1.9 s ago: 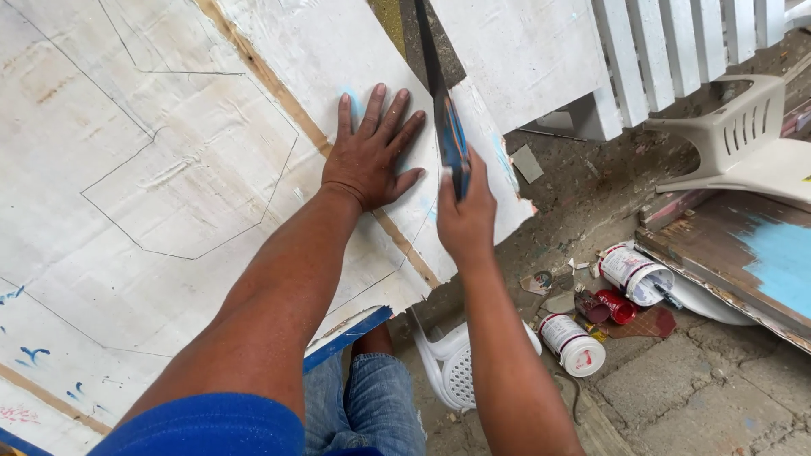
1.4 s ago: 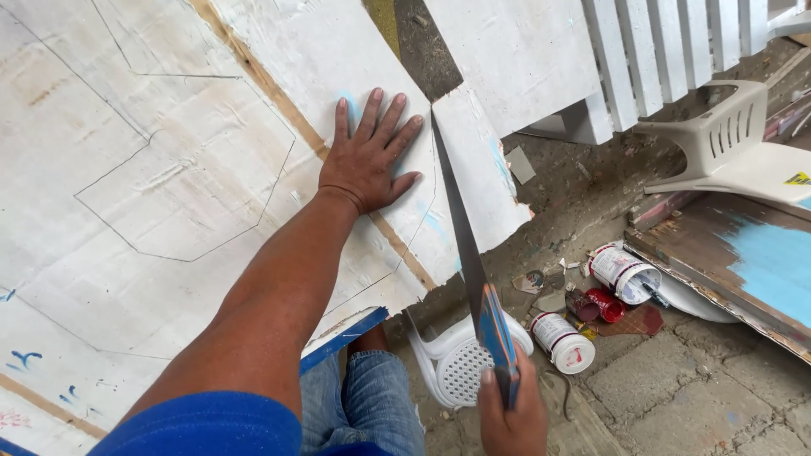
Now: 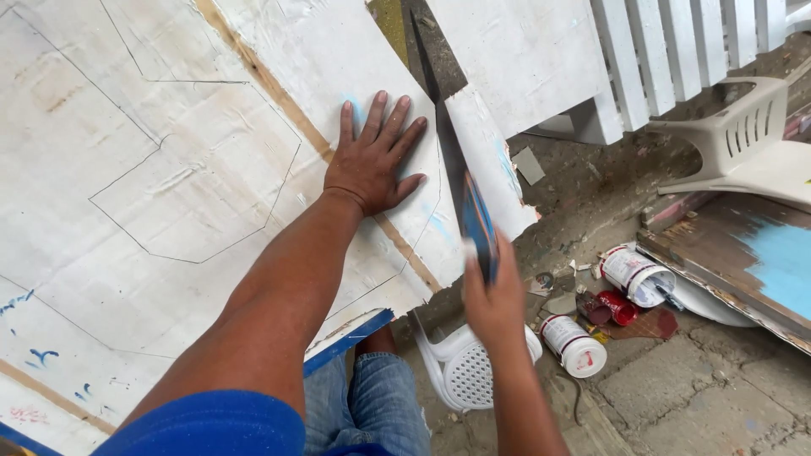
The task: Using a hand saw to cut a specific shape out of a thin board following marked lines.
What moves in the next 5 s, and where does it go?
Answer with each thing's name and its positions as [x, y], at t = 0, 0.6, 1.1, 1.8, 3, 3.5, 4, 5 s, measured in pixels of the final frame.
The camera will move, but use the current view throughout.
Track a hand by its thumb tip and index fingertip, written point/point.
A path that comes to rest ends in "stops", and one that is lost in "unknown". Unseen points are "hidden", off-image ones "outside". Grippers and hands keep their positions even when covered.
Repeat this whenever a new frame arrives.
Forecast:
hand saw with blue and orange handle: [454, 158] [435, 99] [484, 283] [467, 236] [463, 217] [440, 97] [478, 283] [459, 215]
right hand: [467, 259]/[485, 229] [451, 181]/[465, 151] [504, 392]/[526, 361] [483, 343]/[502, 312] [478, 318]/[482, 298] [440, 177]/[454, 146] [491, 393]/[504, 363] [471, 317]/[475, 294]

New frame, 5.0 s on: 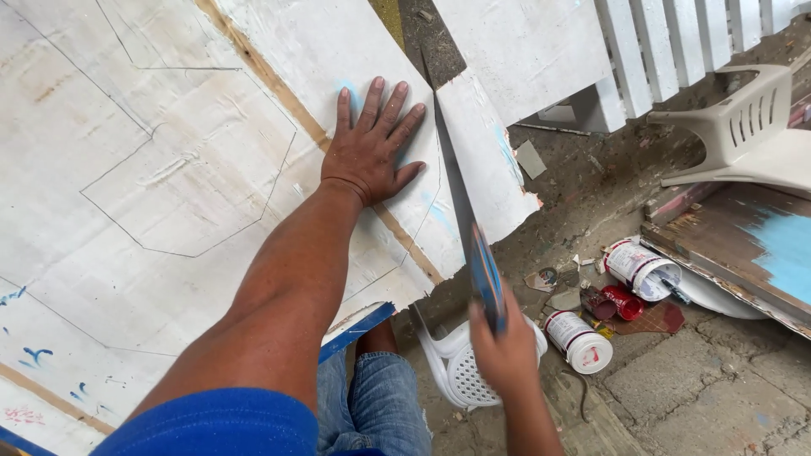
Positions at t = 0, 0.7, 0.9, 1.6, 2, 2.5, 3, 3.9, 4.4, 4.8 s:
hand saw with blue and orange handle: [463, 205] [481, 286] [451, 159] [475, 269] [434, 87] [468, 259] [446, 139] [448, 148] [442, 129] [432, 74]
right hand: [475, 309]/[480, 286] [495, 405]/[515, 377] [462, 263]/[472, 235] [487, 379]/[498, 356] [440, 179]/[455, 143] [484, 362]/[496, 328] [453, 246]/[467, 210] [456, 262]/[472, 229] [454, 236]/[470, 205] [434, 166]/[451, 127]

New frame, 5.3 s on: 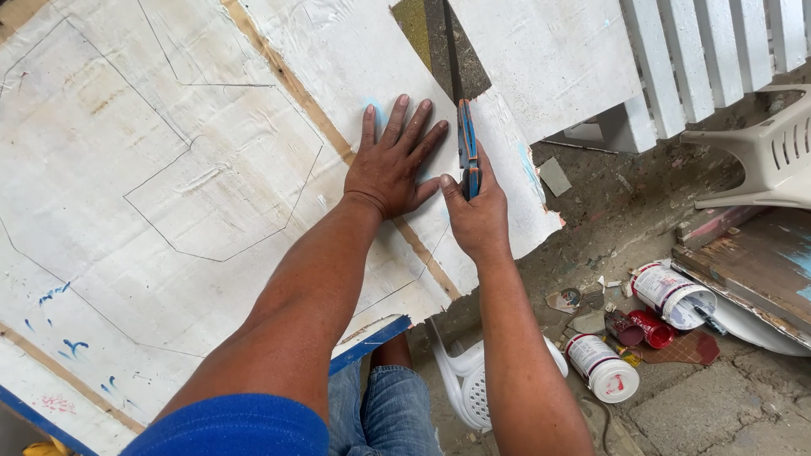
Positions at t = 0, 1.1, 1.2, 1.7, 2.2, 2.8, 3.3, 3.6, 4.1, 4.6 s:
hand saw with blue and orange handle: [459, 95] [456, 93] [462, 114] [483, 229] [474, 187] [463, 103] [472, 201] [501, 317] [461, 115] [502, 313]
right hand: [448, 173]/[475, 143] [457, 171]/[475, 138] [462, 204]/[485, 172] [491, 337]/[504, 305] [483, 307]/[499, 269] [466, 186]/[481, 155] [470, 319]/[493, 278] [501, 401]/[521, 359] [461, 207]/[480, 175] [518, 444]/[536, 400]

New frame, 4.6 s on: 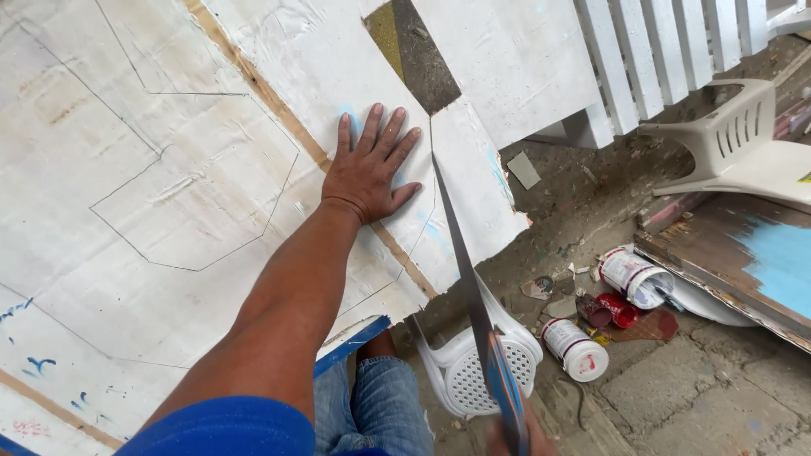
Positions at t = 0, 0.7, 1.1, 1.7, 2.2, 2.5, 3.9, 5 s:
hand saw with blue and orange handle: [478, 307] [472, 312] [435, 146] [475, 308] [435, 146] [471, 315] [438, 187] [431, 141]
right hand: [496, 428]/[512, 386] [484, 435]/[500, 393] [447, 237]/[454, 209] [491, 428]/[508, 390] [444, 240]/[447, 211] [485, 438]/[503, 393] [465, 267]/[451, 252] [452, 210]/[440, 186]

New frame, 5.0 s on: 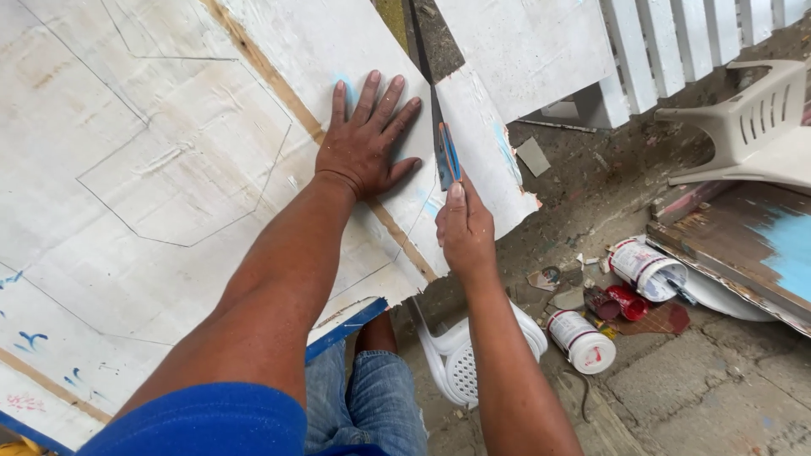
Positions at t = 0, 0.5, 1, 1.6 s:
hand saw with blue and orange handle: [437, 114] [481, 305] [441, 129] [444, 176]
right hand: [457, 188]/[446, 164] [523, 430]/[513, 392] [463, 205]/[445, 186] [466, 259]/[457, 235]

